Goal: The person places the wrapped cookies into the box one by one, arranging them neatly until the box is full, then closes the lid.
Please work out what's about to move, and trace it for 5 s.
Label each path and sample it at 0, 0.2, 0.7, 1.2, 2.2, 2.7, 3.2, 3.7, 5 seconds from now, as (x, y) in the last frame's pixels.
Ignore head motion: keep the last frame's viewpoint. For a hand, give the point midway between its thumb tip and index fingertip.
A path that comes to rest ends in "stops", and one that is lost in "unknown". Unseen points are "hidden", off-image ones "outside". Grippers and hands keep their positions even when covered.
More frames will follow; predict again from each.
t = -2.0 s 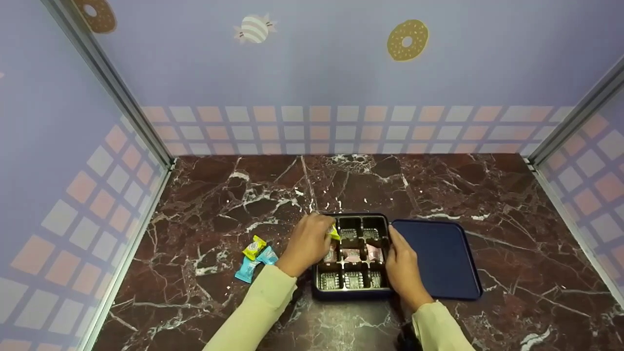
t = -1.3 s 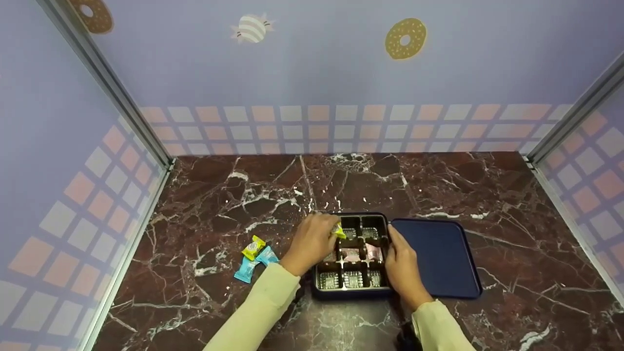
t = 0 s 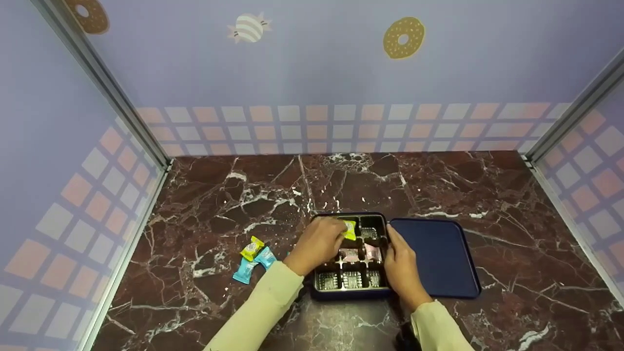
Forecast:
left hand: (340, 231) (344, 234) (341, 230) (330, 230) (308, 232) (294, 232) (281, 233) (262, 232) (253, 242)

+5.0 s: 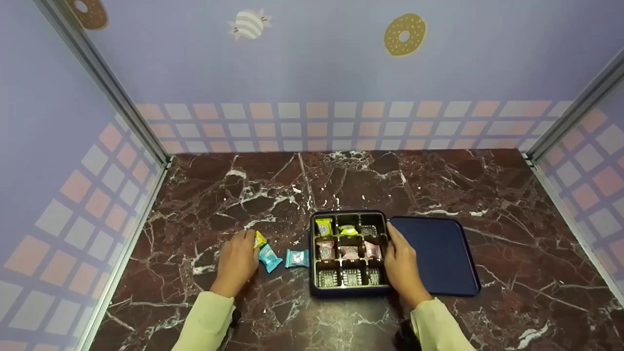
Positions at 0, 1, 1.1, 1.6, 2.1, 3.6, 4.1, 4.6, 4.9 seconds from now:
yellow wrapped cookie: (257, 240) (274, 234) (277, 232) (289, 227) (307, 220) (332, 221) (343, 221) (351, 223) (354, 223)
left hand: (253, 239) (269, 233) (271, 232) (286, 227) (302, 219) (325, 219) (336, 220) (344, 221) (346, 222)

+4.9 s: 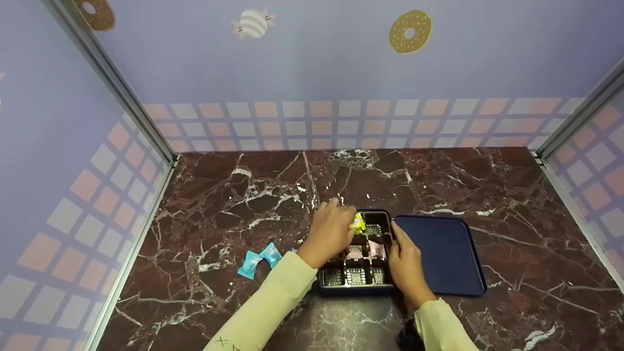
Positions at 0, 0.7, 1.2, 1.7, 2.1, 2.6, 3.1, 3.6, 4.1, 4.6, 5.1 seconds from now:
yellow wrapped cookie: (358, 222) (370, 222) (374, 225) stops
left hand: (350, 221) (361, 218) (367, 218) (370, 216) (365, 216) (360, 218) (353, 219) (341, 221) (327, 220) (313, 221) (305, 228)

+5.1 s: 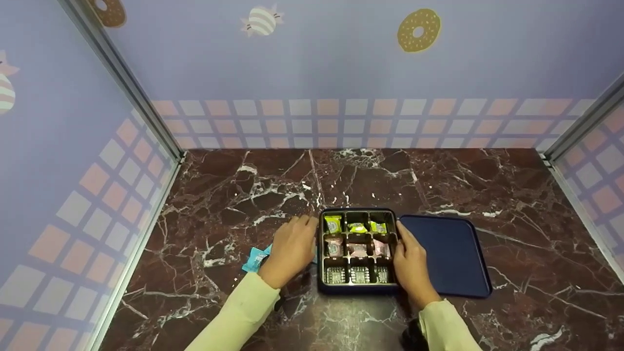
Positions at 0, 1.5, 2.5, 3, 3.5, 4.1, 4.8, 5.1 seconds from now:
blue wrapped cookie: hidden (311, 252) (310, 253) (308, 253) (305, 249) (316, 252) (331, 267) (336, 270)
left hand: (310, 226) (301, 245) (302, 248) (301, 248) (300, 244) (313, 248) (330, 262) (334, 266)

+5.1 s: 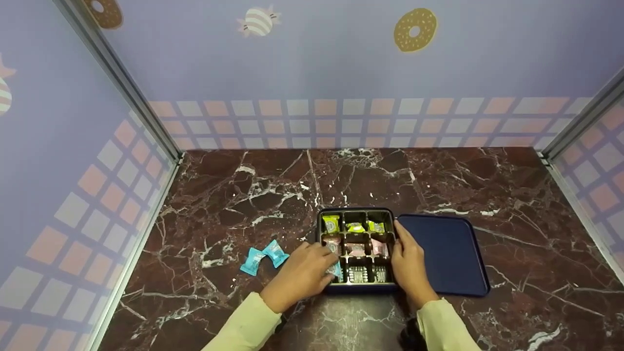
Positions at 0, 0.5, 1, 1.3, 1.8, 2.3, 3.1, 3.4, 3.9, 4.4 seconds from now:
left hand: (332, 265) (335, 268) (331, 263) (325, 259) (319, 255) (309, 254) (294, 250) (287, 251) (273, 251) (262, 251)

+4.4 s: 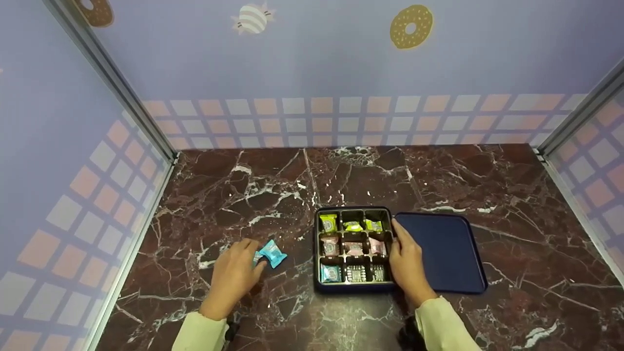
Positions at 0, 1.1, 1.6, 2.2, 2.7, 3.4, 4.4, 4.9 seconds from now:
blue wrapped cookie: (254, 259) (254, 257) (254, 257) (254, 257) (257, 256) (265, 256) (276, 256) (285, 254)
left hand: (259, 251) (252, 256) (252, 257) (249, 255) (251, 255) (261, 253) (272, 250) (277, 253)

